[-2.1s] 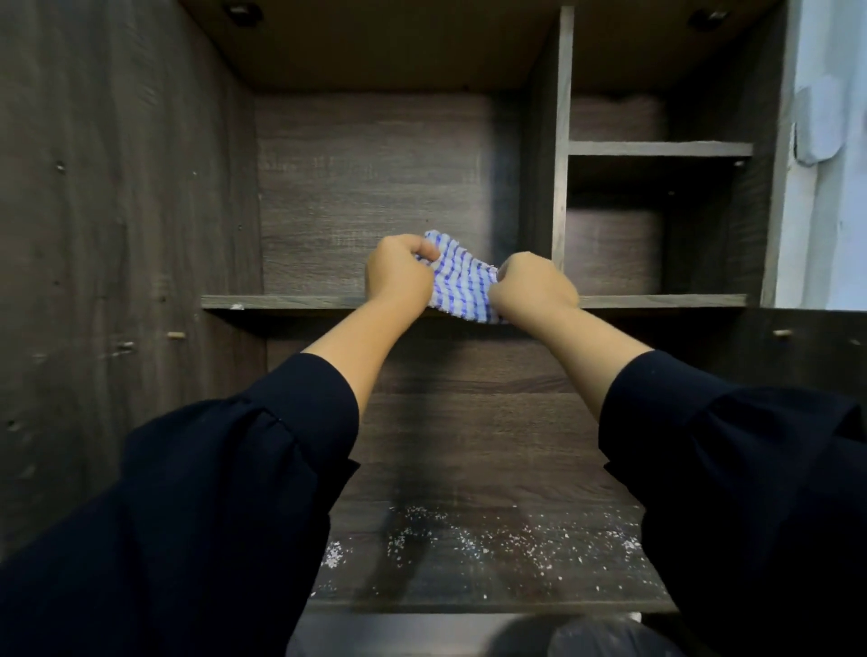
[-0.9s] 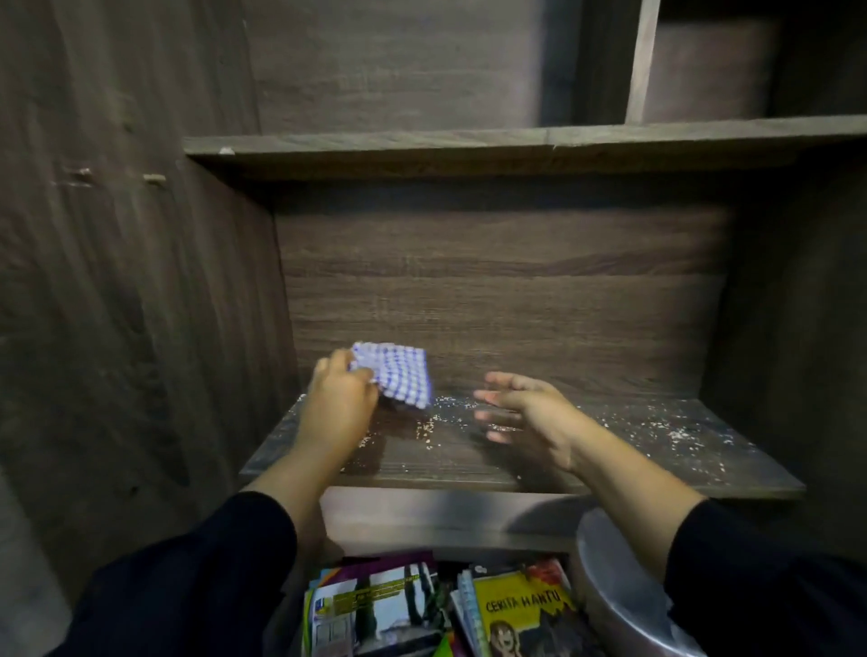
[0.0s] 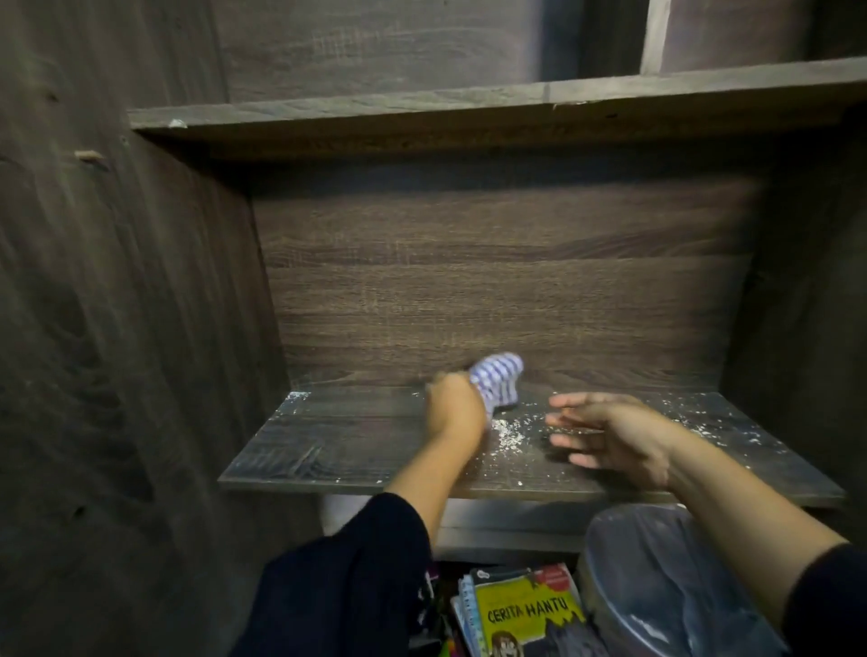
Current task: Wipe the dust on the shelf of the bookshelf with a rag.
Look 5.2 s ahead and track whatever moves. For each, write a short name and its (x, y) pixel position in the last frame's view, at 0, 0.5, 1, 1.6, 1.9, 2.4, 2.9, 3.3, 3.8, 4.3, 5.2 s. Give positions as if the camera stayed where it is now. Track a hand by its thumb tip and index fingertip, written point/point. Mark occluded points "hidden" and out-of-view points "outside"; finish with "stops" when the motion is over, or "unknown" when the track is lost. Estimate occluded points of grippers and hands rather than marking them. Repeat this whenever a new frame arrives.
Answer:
blue and white checkered rag: (493, 381) (317, 392) (354, 352) (345, 395) (407, 383) (352, 399) (320, 398) (321, 398) (409, 372) (348, 397) (448, 432)
left hand: (458, 386)/(465, 384) (334, 412)/(316, 393) (349, 369)/(349, 357) (374, 385)/(347, 391) (393, 374)/(393, 371) (359, 391)/(354, 403) (321, 400)/(303, 391) (327, 396)/(304, 395) (392, 365)/(397, 359) (365, 409)/(353, 412) (472, 439)/(447, 421)
right hand: (564, 416)/(547, 406) (551, 408)/(536, 396) (547, 395)/(536, 387) (535, 404)/(527, 395) (523, 404)/(514, 397) (523, 405)/(515, 398) (514, 411)/(506, 406) (534, 406)/(523, 397) (516, 411)/(504, 403) (504, 411)/(503, 396) (568, 422)/(560, 416)

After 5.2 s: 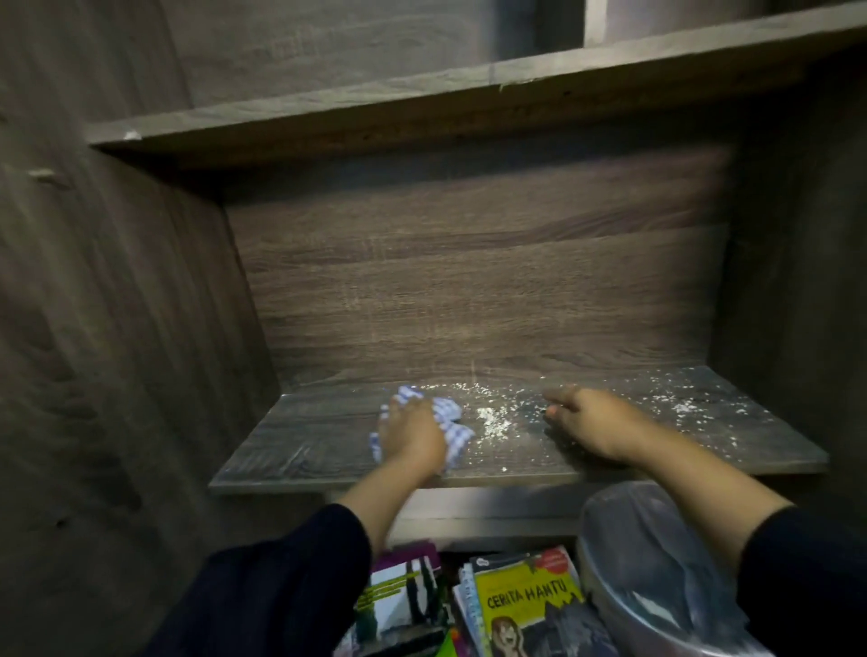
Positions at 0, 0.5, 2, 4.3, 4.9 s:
blue and white checkered rag: (436, 423) (308, 367) (309, 394) (467, 392) (642, 380)
left hand: (460, 428)/(436, 413) (322, 367)/(314, 364) (311, 421)/(290, 397) (500, 416)/(481, 385) (624, 382)/(637, 369)
right hand: (549, 405)/(544, 399) (603, 391)/(595, 380) (528, 393)/(523, 380) (781, 628)/(774, 632) (770, 558)/(757, 570)

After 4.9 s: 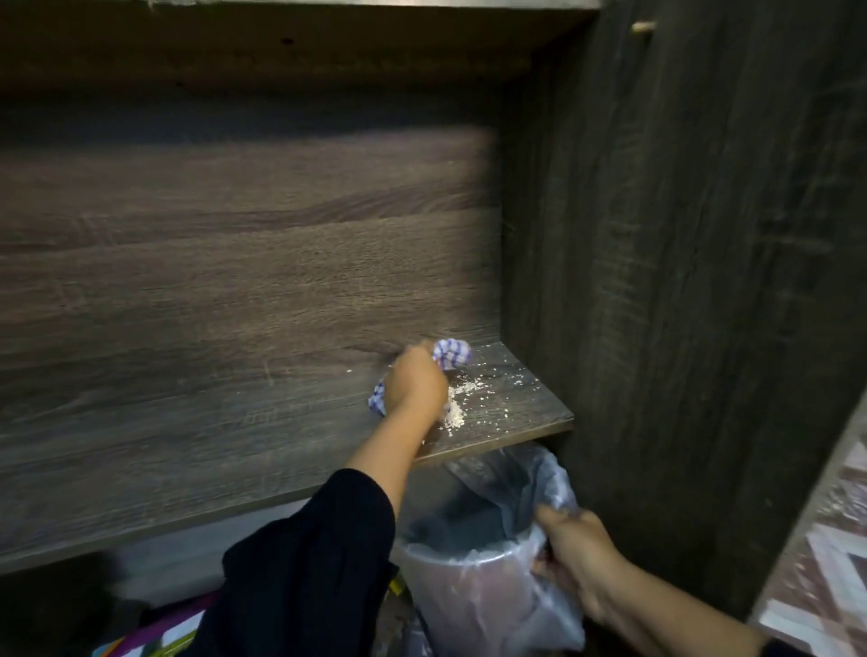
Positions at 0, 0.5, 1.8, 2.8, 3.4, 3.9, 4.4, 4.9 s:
blue and white checkered rag: (436, 363) (339, 380) (475, 369) (500, 352) (444, 359) (497, 349) (515, 428) (313, 378)
small waste bin with plastic liner: (481, 553) (475, 534) (486, 554) (502, 525) (494, 537) (511, 530) (493, 566) (485, 558)
left hand: (418, 368)/(433, 352) (353, 408)/(341, 386) (437, 373)/(467, 342) (505, 359)/(507, 343) (433, 363)/(447, 347) (514, 357)/(513, 351) (485, 421)/(519, 402) (321, 375)/(306, 376)
right hand: (533, 516)/(525, 529) (537, 484)/(527, 487) (561, 505)/(551, 511) (555, 501)/(563, 503) (569, 512)/(559, 511) (556, 499)/(554, 502) (571, 527)/(572, 530) (564, 527)/(580, 537)

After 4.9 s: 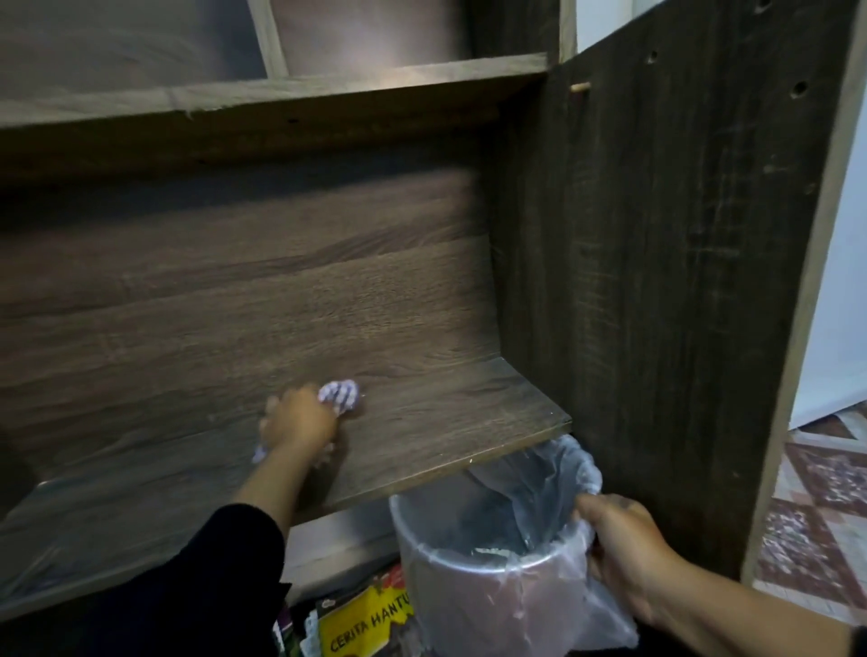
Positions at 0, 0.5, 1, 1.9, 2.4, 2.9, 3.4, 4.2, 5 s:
blue and white checkered rag: (329, 404) (415, 393) (495, 423) (526, 390) (511, 456) (401, 393) (431, 403) (431, 399) (440, 398)
small waste bin with plastic liner: (497, 553) (490, 547) (498, 562) (519, 548) (503, 564) (488, 556) (498, 566) (499, 580) (467, 575)
left hand: (336, 400)/(323, 403) (427, 396)/(420, 390) (460, 435)/(490, 406) (547, 399)/(537, 392) (478, 461)/(522, 445) (384, 393)/(404, 389) (400, 372)/(400, 369) (392, 399)/(388, 389) (397, 420)/(400, 398)
right hand: (568, 520)/(581, 526) (556, 511)/(541, 503) (562, 516)/(547, 515) (564, 510)/(563, 513) (570, 523)/(573, 521) (558, 514)/(546, 511) (553, 540)/(546, 543) (546, 547)/(550, 560) (435, 385)/(444, 370)

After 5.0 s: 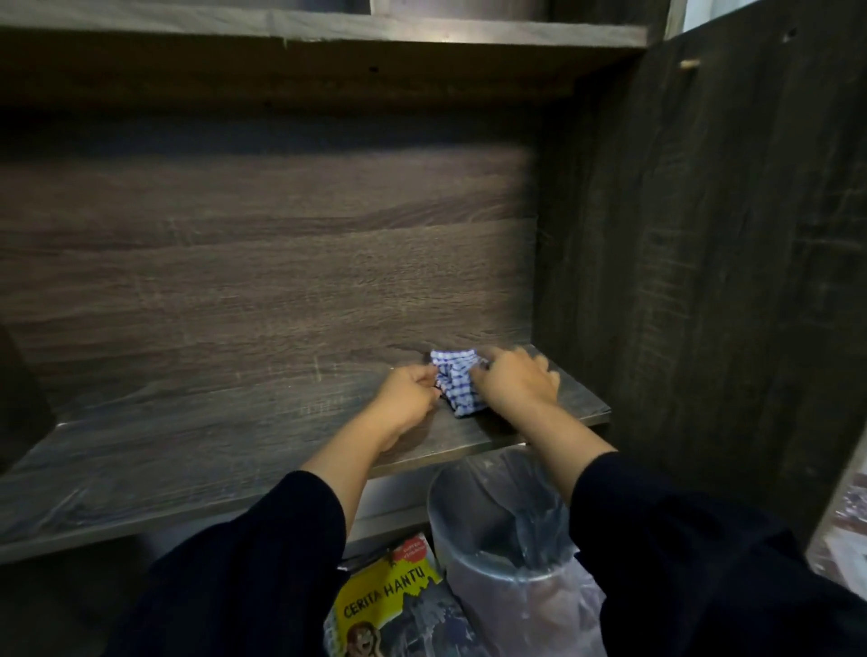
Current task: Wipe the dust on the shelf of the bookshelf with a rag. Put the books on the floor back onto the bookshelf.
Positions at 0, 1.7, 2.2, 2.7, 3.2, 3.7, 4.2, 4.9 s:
blue and white checkered rag: (459, 381) (536, 354) stops
pink exercise books: hidden hidden hidden outside outside (92, 518) outside outside

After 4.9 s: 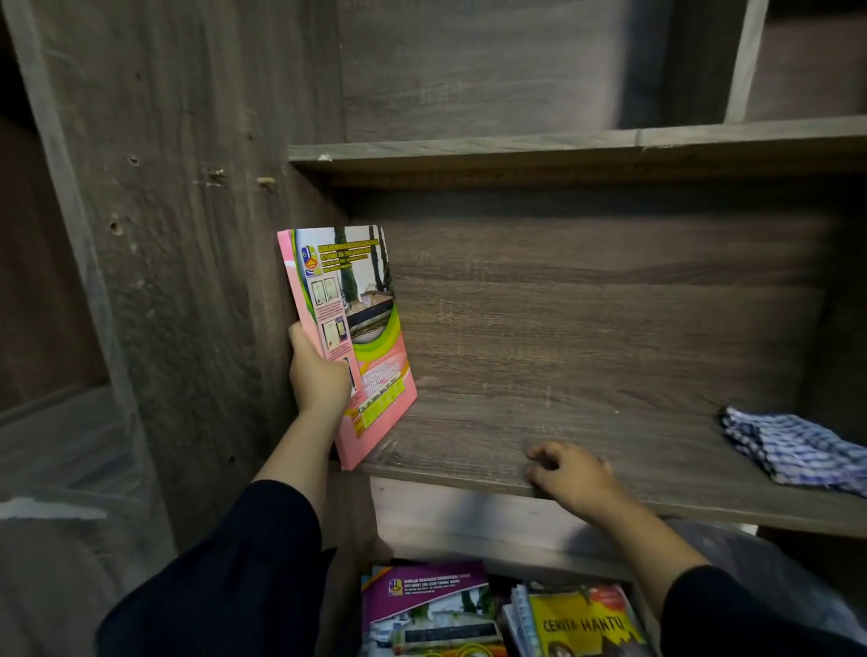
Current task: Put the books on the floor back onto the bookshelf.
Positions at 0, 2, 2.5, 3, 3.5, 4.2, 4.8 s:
purple Buku Nota notebooks: (428, 614) outside (431, 625) (454, 613) (437, 418) (374, 357) (372, 348)
left hand: (333, 360)/(321, 332) outside/(391, 644) outside/(372, 611) (395, 649)/(400, 620) (375, 439)/(376, 424) (390, 372)/(356, 377) (361, 389)/(349, 389)
right hand: (527, 463)/(527, 451) outside outside/(484, 611) (523, 629)/(519, 598) (575, 463)/(555, 447) (542, 470)/(537, 462) (539, 469)/(533, 456)

